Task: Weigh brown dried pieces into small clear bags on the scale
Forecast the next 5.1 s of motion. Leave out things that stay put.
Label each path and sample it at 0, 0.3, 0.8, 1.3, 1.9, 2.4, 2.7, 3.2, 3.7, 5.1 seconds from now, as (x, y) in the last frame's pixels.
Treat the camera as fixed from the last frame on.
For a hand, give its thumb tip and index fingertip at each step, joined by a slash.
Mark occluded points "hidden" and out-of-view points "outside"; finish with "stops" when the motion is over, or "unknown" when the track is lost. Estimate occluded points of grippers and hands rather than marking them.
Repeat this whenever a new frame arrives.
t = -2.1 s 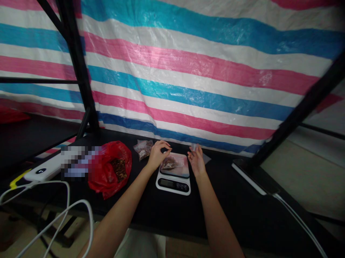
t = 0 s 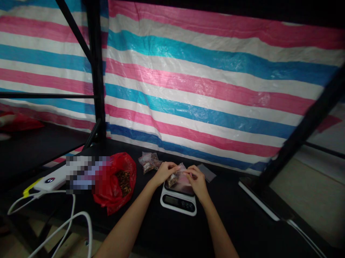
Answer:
left hand: (180, 167)/(180, 170) (180, 168)/(179, 167) (177, 165)/(177, 166) (174, 162)/(174, 163) (177, 163)/(177, 163) (177, 164)/(176, 163) (178, 164)/(178, 164) (181, 165)/(179, 165) (181, 165)/(180, 165) (183, 167)/(182, 168)
right hand: (184, 173)/(183, 173) (186, 170)/(186, 171) (187, 168)/(189, 165) (187, 168)/(188, 164) (188, 167)/(189, 164) (188, 168)/(190, 165) (188, 167)/(192, 165) (187, 168)/(188, 163) (188, 168)/(191, 165) (188, 168)/(193, 165)

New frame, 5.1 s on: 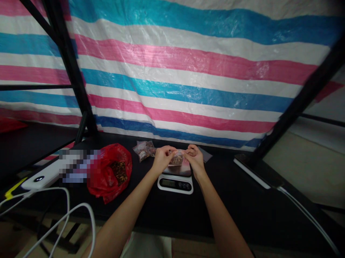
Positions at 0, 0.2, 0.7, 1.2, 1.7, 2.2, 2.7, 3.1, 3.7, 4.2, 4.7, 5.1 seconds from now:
small clear bag of brown pieces: (176, 159) (177, 159) (178, 161) (175, 159) (176, 161) (176, 160) (177, 159) (177, 159) (176, 158) (176, 158) (145, 142) (147, 145)
left hand: (177, 151)/(177, 152) (177, 151)/(177, 151) (178, 153)/(178, 153) (176, 150)/(175, 150) (178, 153)/(177, 152) (177, 152)/(177, 152) (178, 152)/(177, 152) (177, 152)/(177, 153) (177, 152)/(177, 152) (173, 150)/(175, 152) (140, 139)/(137, 135) (142, 140)/(137, 134)
right hand: (182, 152)/(188, 148) (181, 151)/(186, 144) (181, 153)/(188, 152) (182, 152)/(181, 151) (180, 154)/(180, 153) (181, 152)/(181, 152) (181, 152)/(180, 152) (180, 152)/(180, 153) (181, 152)/(180, 152) (185, 149)/(182, 151) (205, 152)/(203, 146) (204, 159)/(204, 156)

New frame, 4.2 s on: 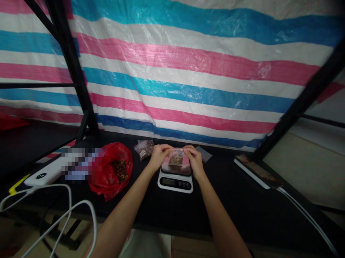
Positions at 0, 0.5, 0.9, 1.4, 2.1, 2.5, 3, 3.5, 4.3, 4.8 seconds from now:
small clear bag of brown pieces: (176, 158) (146, 141) (147, 144) (153, 147) (147, 148) stops
small clear zip bag: (204, 153) (199, 151) (200, 152) (201, 151) (187, 152) (185, 142) (171, 145) stops
left hand: (174, 150)/(175, 151) (141, 138)/(138, 134) (143, 139)/(137, 133) (151, 142)/(145, 137) (179, 156)/(182, 151) (173, 149)/(174, 149) (176, 155)/(179, 153) (179, 155)/(178, 159) (175, 150)/(176, 156) (179, 155)/(177, 158)
right hand: (185, 149)/(182, 151) (205, 151)/(204, 146) (204, 158)/(204, 156) (209, 155)/(207, 154) (197, 149)/(191, 148) (195, 148)/(199, 143) (177, 152)/(176, 149) (179, 152)/(174, 151) (183, 150)/(175, 146) (178, 153)/(178, 153)

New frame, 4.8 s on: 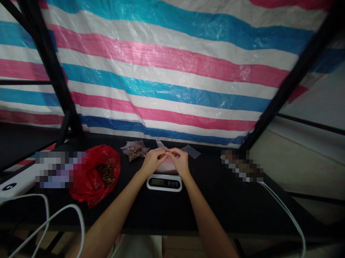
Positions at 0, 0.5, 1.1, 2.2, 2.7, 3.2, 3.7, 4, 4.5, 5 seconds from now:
small clear zip bag: (162, 146) (163, 146) (165, 146) (169, 158) (167, 157) (166, 155) (165, 157) (164, 157) (166, 155) (168, 159)
left hand: (168, 155)/(167, 158) (167, 154)/(168, 157) (166, 154)/(166, 155) (167, 161)/(176, 152) (172, 161)/(172, 146) (170, 159)/(170, 146) (170, 161)/(169, 148) (169, 162)/(167, 149) (169, 159)/(169, 150) (171, 166)/(172, 152)
right hand: (167, 153)/(167, 153) (169, 151)/(167, 152) (168, 153)/(168, 154) (171, 153)/(169, 151) (170, 152)/(165, 154) (172, 150)/(170, 149) (167, 154)/(166, 152) (166, 154)/(166, 152) (174, 149)/(172, 151) (181, 156)/(183, 148)

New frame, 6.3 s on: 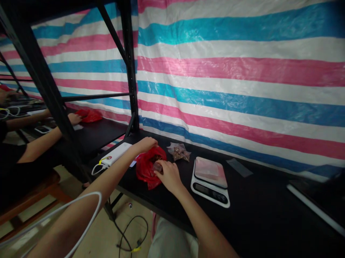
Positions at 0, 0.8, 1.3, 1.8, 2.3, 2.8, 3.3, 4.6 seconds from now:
small clear scoop cup: (157, 167) (164, 165) (166, 166) (164, 165) (163, 165) (162, 167) (161, 165) (219, 158)
right hand: (156, 172)/(156, 163) (163, 168)/(165, 162) (165, 170)/(166, 164) (162, 170)/(162, 162) (162, 171)/(160, 163) (163, 172)/(159, 164) (160, 171)/(160, 162) (220, 163)/(221, 156)

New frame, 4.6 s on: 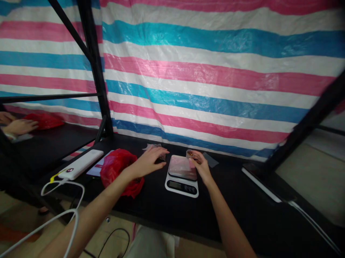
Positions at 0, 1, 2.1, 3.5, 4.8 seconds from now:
small clear scoop cup: (190, 154) (193, 152) (194, 152) (198, 152) (209, 155)
small clear zip bag: (182, 166) (188, 166) (181, 155) (186, 163) (183, 166)
left hand: (165, 164)/(169, 153) (193, 177)/(191, 160) (187, 159)/(188, 152) (191, 167)/(190, 156) (161, 166)/(160, 166)
right hand: (191, 159)/(192, 152) (194, 156)/(195, 149) (196, 156)/(199, 150) (203, 153)/(204, 147) (212, 156)/(209, 156)

